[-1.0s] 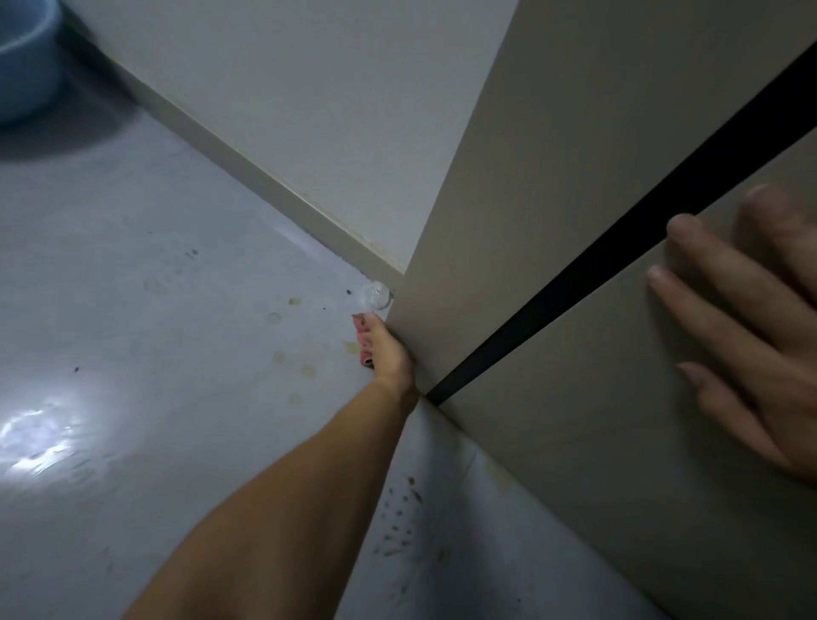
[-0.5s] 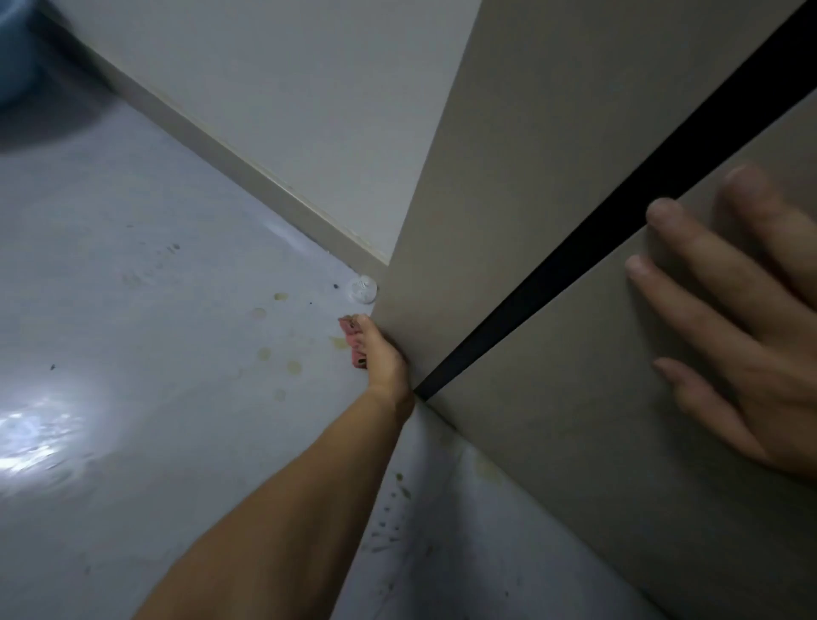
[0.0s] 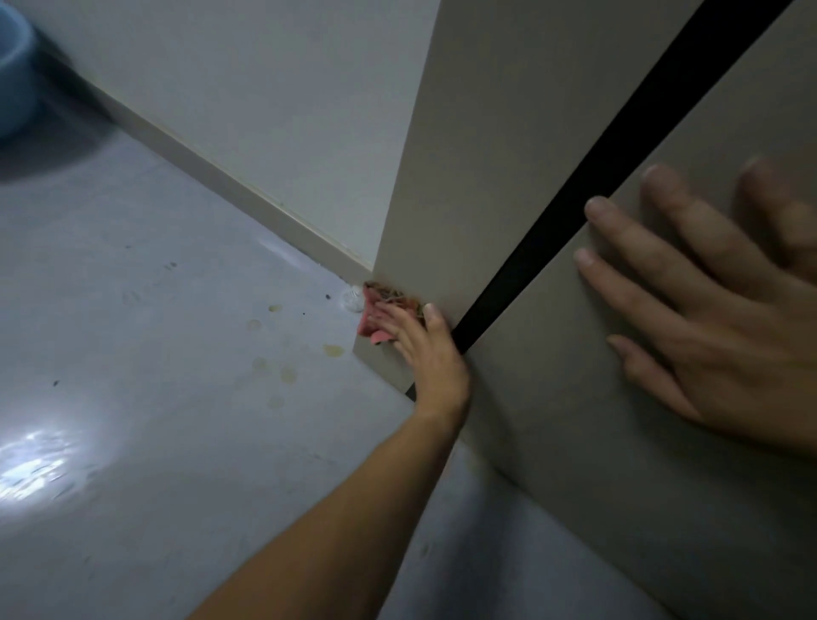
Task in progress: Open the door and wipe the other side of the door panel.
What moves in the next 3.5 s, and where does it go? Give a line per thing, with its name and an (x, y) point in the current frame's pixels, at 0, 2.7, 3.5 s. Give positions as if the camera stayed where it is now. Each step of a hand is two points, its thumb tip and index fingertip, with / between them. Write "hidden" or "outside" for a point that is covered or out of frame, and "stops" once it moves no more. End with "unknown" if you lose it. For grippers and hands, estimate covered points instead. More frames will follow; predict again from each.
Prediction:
pink rag: (387, 314) hidden outside

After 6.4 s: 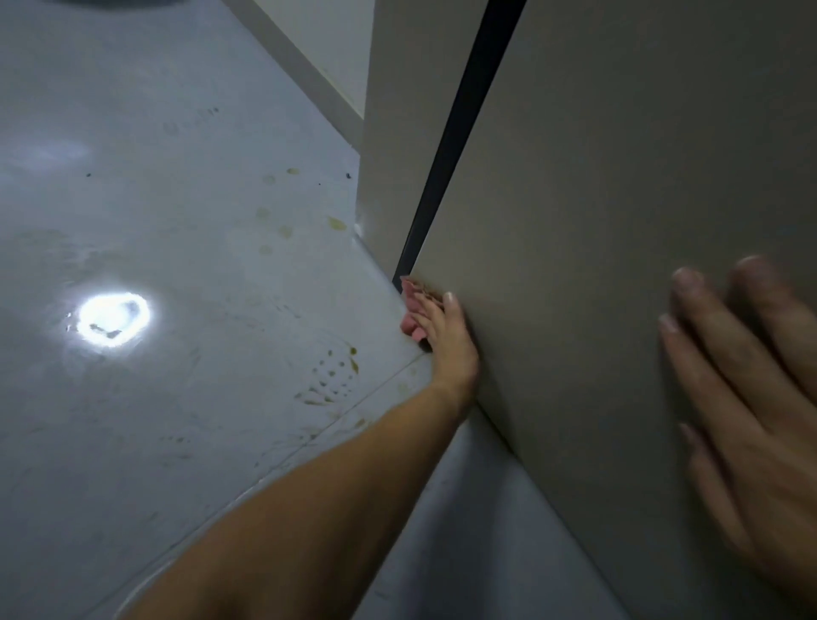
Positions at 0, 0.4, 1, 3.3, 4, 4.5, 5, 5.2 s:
pink rag: hidden hidden (563, 291) (792, 530) (575, 460) (537, 447) (607, 509) outside

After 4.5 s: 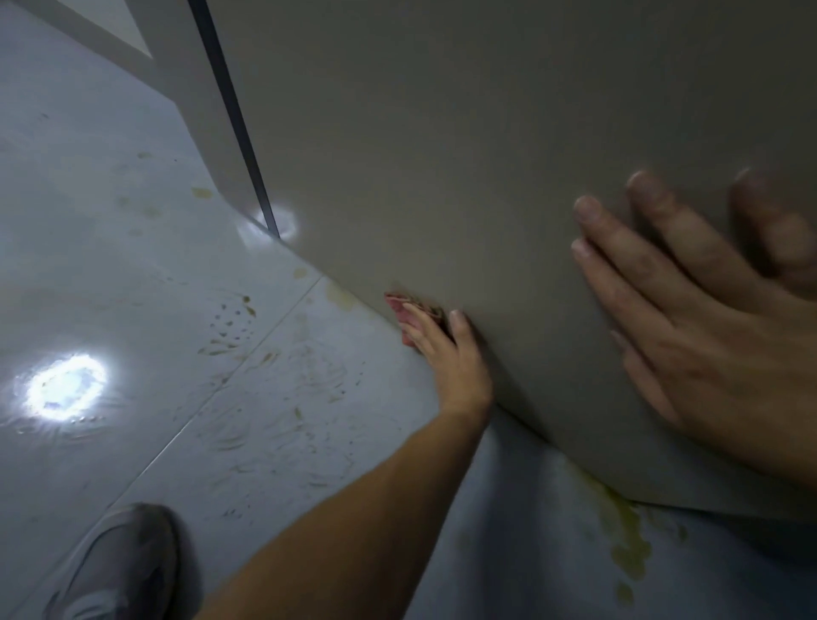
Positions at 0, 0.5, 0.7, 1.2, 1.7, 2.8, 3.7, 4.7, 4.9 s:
pink rag: (412, 317) (449, 330) (557, 236) hidden hidden hidden outside outside (807, 528)
left hand: (453, 311)/(406, 305) (494, 314)/(450, 301) (660, 290)/(568, 210) unknown
right hand: (625, 312)/(590, 215) (666, 310)/(646, 201) outside unknown

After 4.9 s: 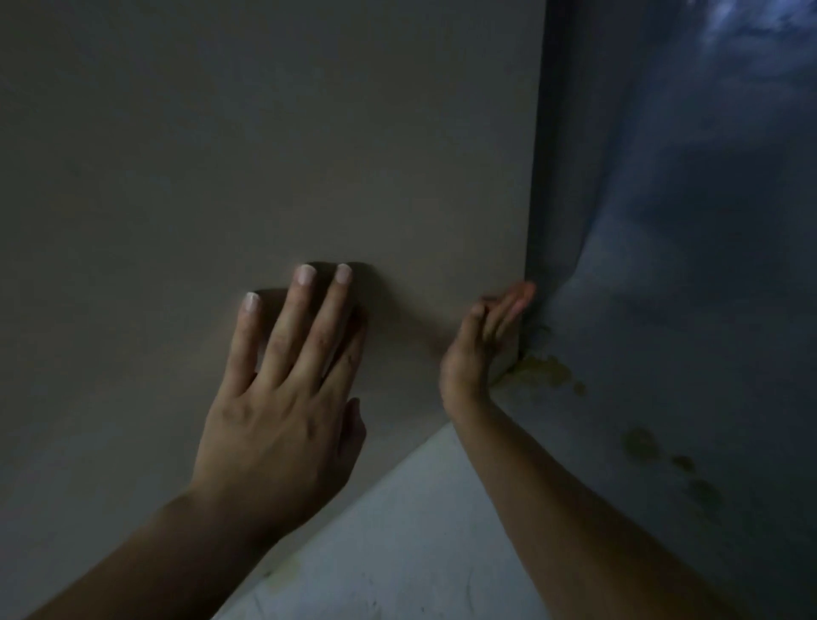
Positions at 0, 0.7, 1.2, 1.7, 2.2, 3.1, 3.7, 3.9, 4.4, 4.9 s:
pink rag: (513, 307) (490, 352) (467, 383) (468, 354) (446, 361) outside (374, 367) (393, 427) (506, 361) (355, 523)
left hand: (347, 395)/(340, 306) (352, 385)/(350, 302) (365, 379)/(363, 292) (325, 421)/(319, 327) (224, 498)/(202, 400) outside (137, 571)/(100, 470) (185, 553)/(179, 455) (208, 521)/(193, 433) (188, 599)/(183, 498)
right hand: (478, 299)/(517, 289) (466, 346)/(493, 342) (459, 359)/(488, 355) (436, 348)/(467, 334) (396, 363)/(450, 335) outside (339, 393)/(365, 334) (356, 427)/(388, 406) (493, 351)/(494, 349) (366, 478)/(345, 509)

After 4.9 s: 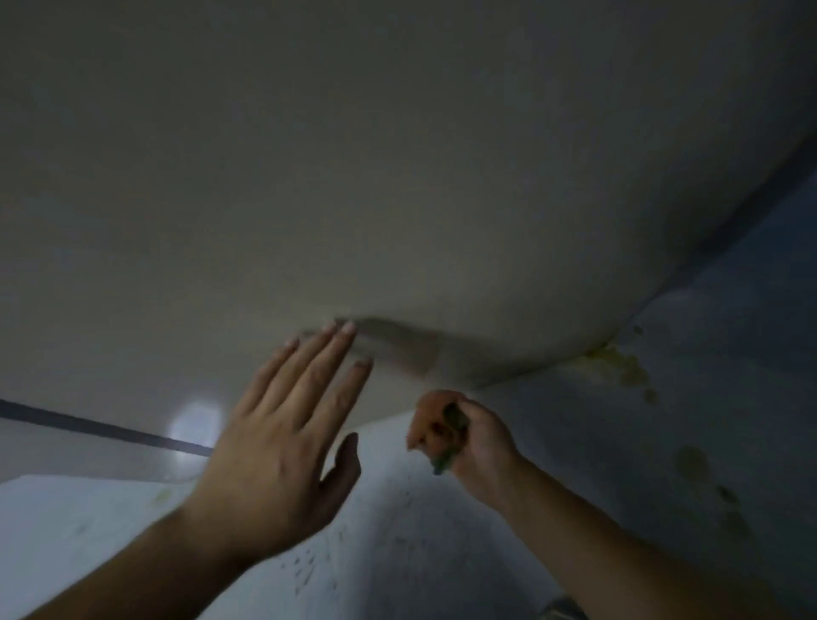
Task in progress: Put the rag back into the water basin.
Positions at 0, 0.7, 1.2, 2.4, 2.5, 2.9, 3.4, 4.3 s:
pink rag: (437, 430) hidden hidden hidden hidden outside outside outside

